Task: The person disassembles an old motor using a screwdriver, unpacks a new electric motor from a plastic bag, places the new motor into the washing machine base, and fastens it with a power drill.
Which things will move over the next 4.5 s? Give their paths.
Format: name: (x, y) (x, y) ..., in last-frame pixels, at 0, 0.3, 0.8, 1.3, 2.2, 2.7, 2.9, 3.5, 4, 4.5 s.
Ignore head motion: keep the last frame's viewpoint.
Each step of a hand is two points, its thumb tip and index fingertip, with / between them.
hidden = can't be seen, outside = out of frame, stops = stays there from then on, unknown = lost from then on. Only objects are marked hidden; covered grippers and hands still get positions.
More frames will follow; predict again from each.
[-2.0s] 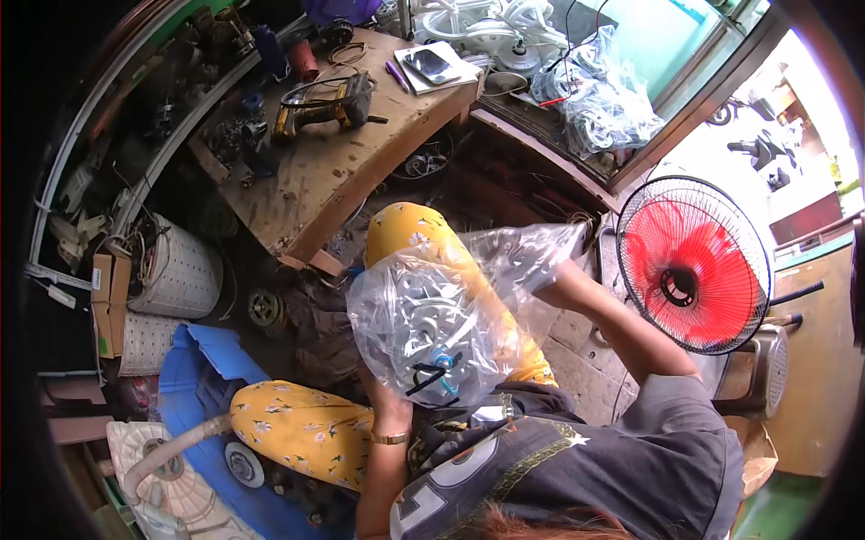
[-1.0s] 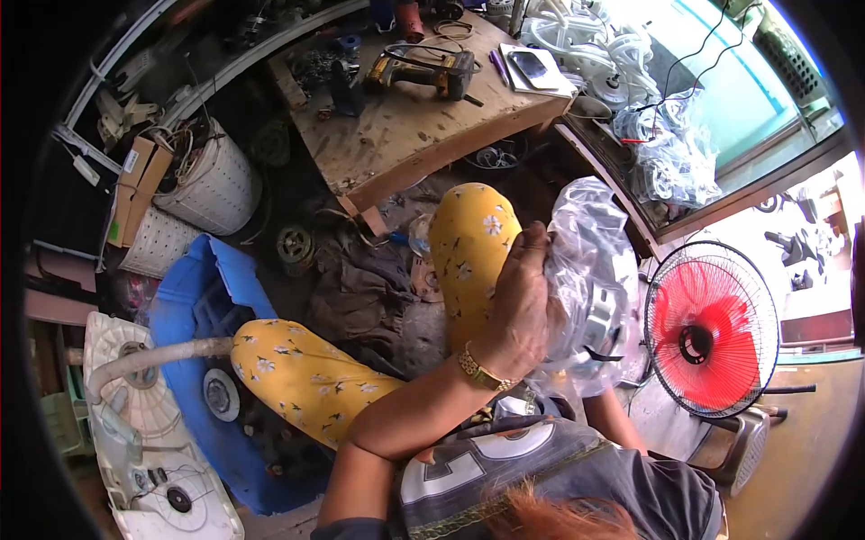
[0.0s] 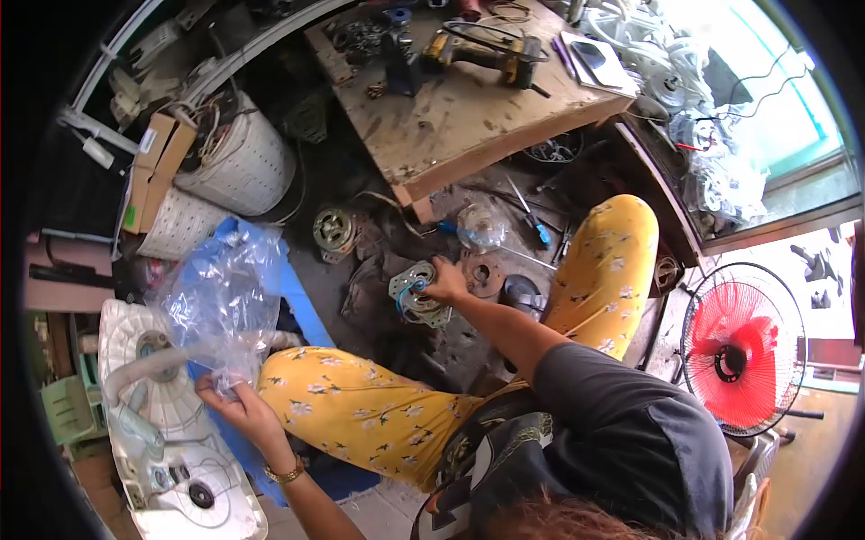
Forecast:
clear plastic bag: (223, 304) (391, 247) (755, 103) hidden hidden hidden hidden hidden hidden hidden
new silver-green electric motor: (420, 293) (431, 299) (431, 299) (433, 293) (422, 292) (421, 314) (420, 324) (428, 360) (439, 343) (470, 351)
left hand: (231, 375)/(212, 365) (353, 270)/(349, 244) (449, 231)/(447, 214) (433, 313)/(420, 290) (414, 313)/(414, 307) (369, 306)/(399, 287) (371, 310)/(412, 284) unknown
right hand: (417, 291)/(433, 265) (433, 287)/(428, 204) (746, 129)/(745, 114) (674, 147)/(673, 127) (420, 303)/(420, 298) (420, 310)/(437, 300) (429, 321)/(440, 304) (459, 350)/(455, 342) (467, 341)/(467, 321) (485, 345)/(491, 367)

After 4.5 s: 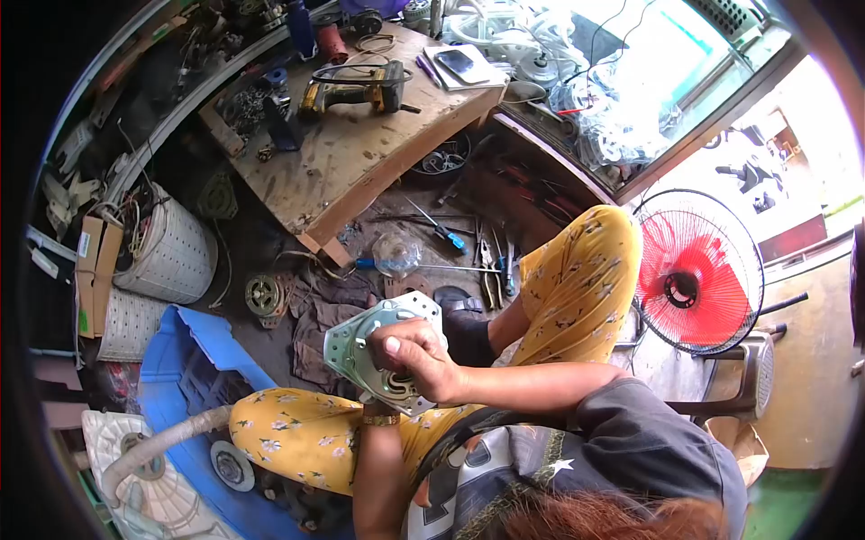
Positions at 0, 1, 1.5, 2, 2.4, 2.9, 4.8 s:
new silver-green electric motor: (385, 354) hidden hidden hidden hidden hidden (362, 356)
claw hammer: (453, 186) (453, 186) (473, 202) (438, 220) (442, 282) (457, 312) hidden
right hand: (384, 338)/(407, 362) (464, 214)/(466, 203) (465, 208)/(472, 209) (451, 266)/(432, 242) (460, 303)/(446, 282) (456, 338)/(448, 325) (375, 344)/(389, 338)

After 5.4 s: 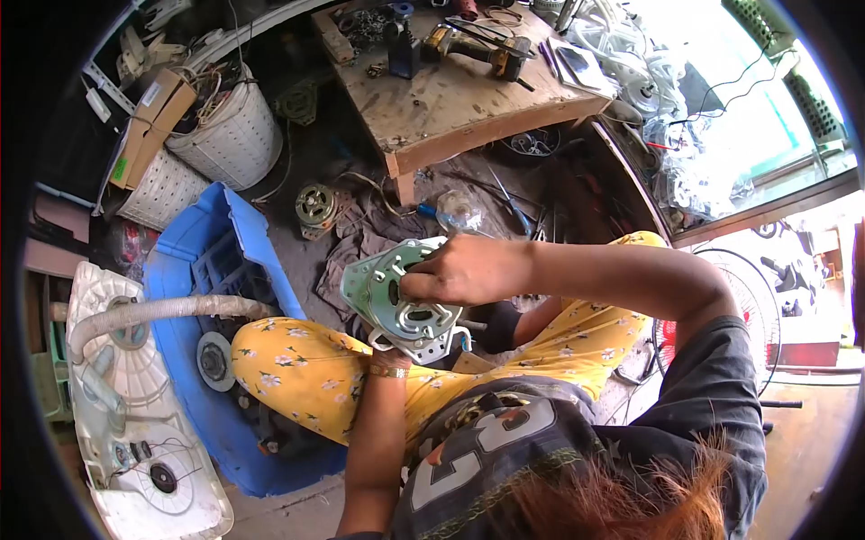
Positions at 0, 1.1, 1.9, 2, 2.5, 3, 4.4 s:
new silver-green electric motor: (408, 297) hidden (399, 298) (398, 299) (391, 298) (380, 287) (391, 295)
claw hammer: hidden hidden (423, 168) (424, 215) (488, 211) (541, 243) hidden
right hand: (437, 291)/(419, 282) (431, 298)/(432, 289) (432, 208)/(441, 199) (444, 223)/(457, 216) (489, 239)/(498, 240) (530, 243)/(535, 234) (415, 302)/(394, 278)

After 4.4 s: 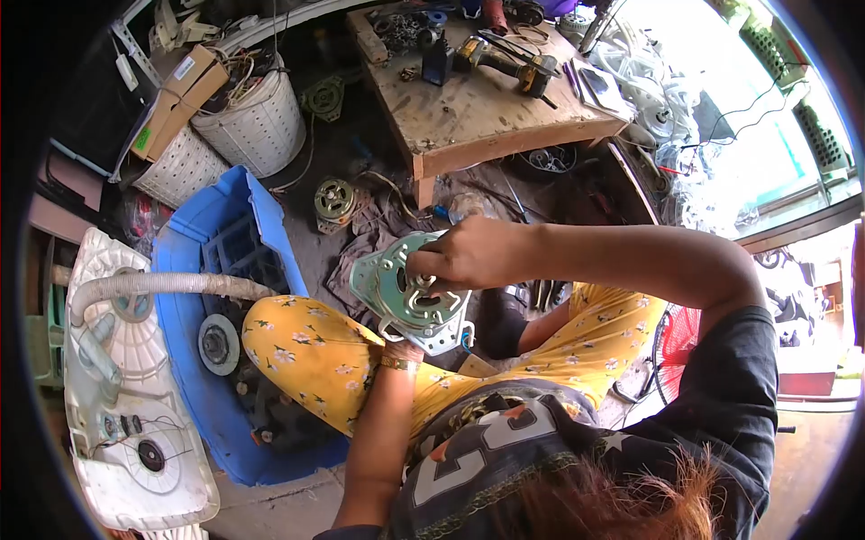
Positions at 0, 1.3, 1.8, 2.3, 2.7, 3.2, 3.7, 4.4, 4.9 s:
new silver-green electric motor: (412, 288) (414, 286) (449, 277) (573, 197) (575, 163) (584, 167) (602, 187) (601, 193) (546, 266)
blue washing machine base: (236, 317) (236, 317) (236, 317) (236, 317) (236, 317) (245, 330) (244, 325) (284, 291) (280, 318)
left hand: (413, 287)/(425, 269) (381, 274)/(415, 252) (400, 283)/(419, 254) (466, 278)/(455, 261) (464, 367)/(456, 364) (330, 364)/(307, 362) (326, 356)/(324, 357) (360, 249)/(359, 258) (518, 210)/(489, 204)
right hand: (441, 292)/(423, 267) (443, 283)/(435, 253) (497, 289)/(454, 277) (634, 221)/(581, 189) (626, 172)/(582, 147) (625, 179)/(584, 159) (648, 199)/(610, 180) (643, 198)/(610, 183) (593, 252)/(551, 222)

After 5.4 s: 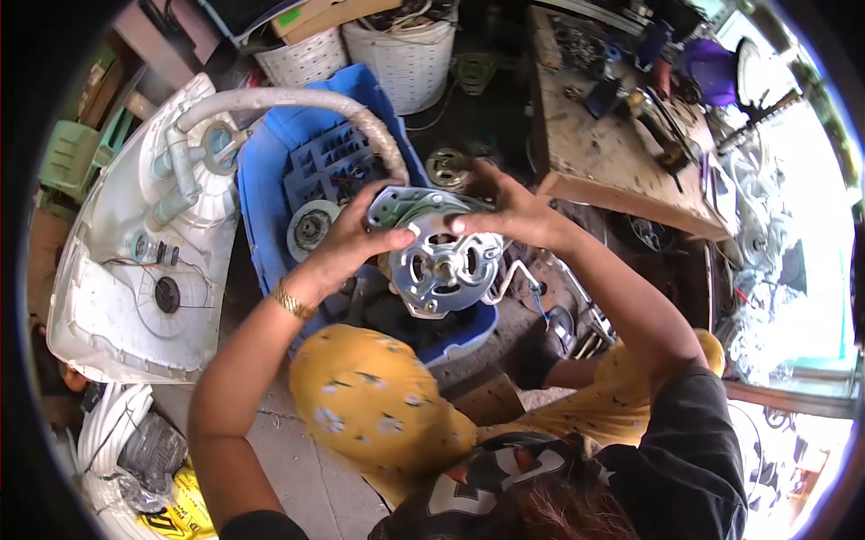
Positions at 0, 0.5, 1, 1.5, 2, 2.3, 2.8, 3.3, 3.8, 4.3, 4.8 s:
new silver-green electric motor: (439, 254) (379, 263) (364, 287) (365, 299) stops
left hand: (415, 236)/(409, 189) (346, 283)/(348, 274) (333, 298)/(333, 290) (330, 292)/(330, 283) (331, 291)/(330, 278) (332, 289)/(325, 275) (351, 297)/(332, 289) (352, 300)/(348, 295) (351, 300)/(346, 296) (343, 298)/(347, 295) (328, 299)/(345, 296)
right hand: (461, 227)/(469, 165) (388, 261)/(402, 249) (367, 290)/(385, 271) (366, 314)/(384, 301) (365, 311)/(382, 302) (380, 307)/(395, 301) (401, 304)/(406, 295) (402, 307)/(406, 286) (400, 308)/(405, 284) (405, 309)/(412, 282) (398, 317)/(407, 287)

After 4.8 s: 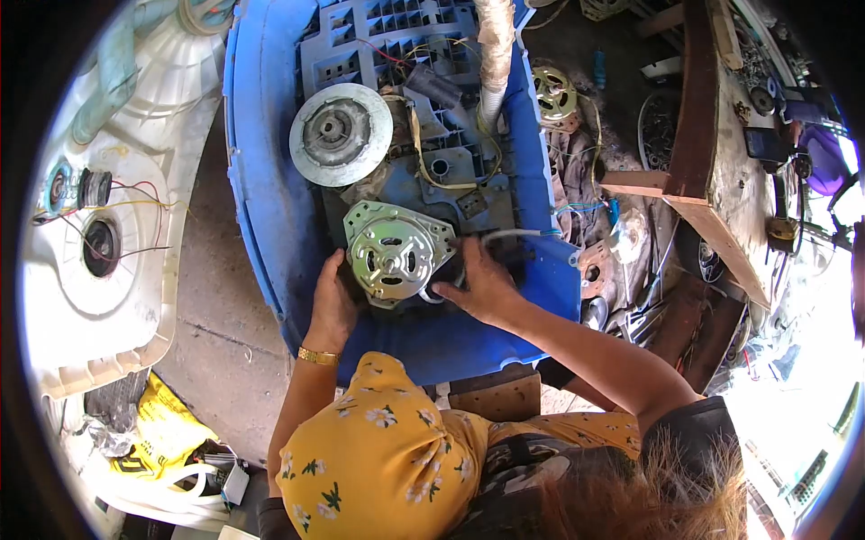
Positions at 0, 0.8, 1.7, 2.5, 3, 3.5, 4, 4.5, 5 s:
new silver-green electric motor: (396, 252) (392, 249) (391, 252) (461, 252) (479, 268) (479, 268) (479, 268) hidden hidden
small pile of bolts: (742, 111) (742, 111) (742, 111) (742, 111) (742, 111) (742, 111) (743, 131) (744, 145) (736, 140)
left hand: (343, 248)/(368, 241) (359, 242)/(363, 232) (362, 243)/(365, 235) (444, 312)/(451, 294) (477, 306)/(492, 287) (485, 290)/(508, 272) (686, 187)/(719, 161) (742, 159)/(746, 128) (736, 152)/(735, 129)
right hand: (442, 293)/(461, 249) (415, 286)/(431, 232) (420, 287)/(434, 233) (592, 294)/(592, 281) (765, 191)/(763, 186) (750, 122)/(748, 117) (749, 136)/(750, 130) (764, 158)/(757, 153) (762, 159)/(756, 152)

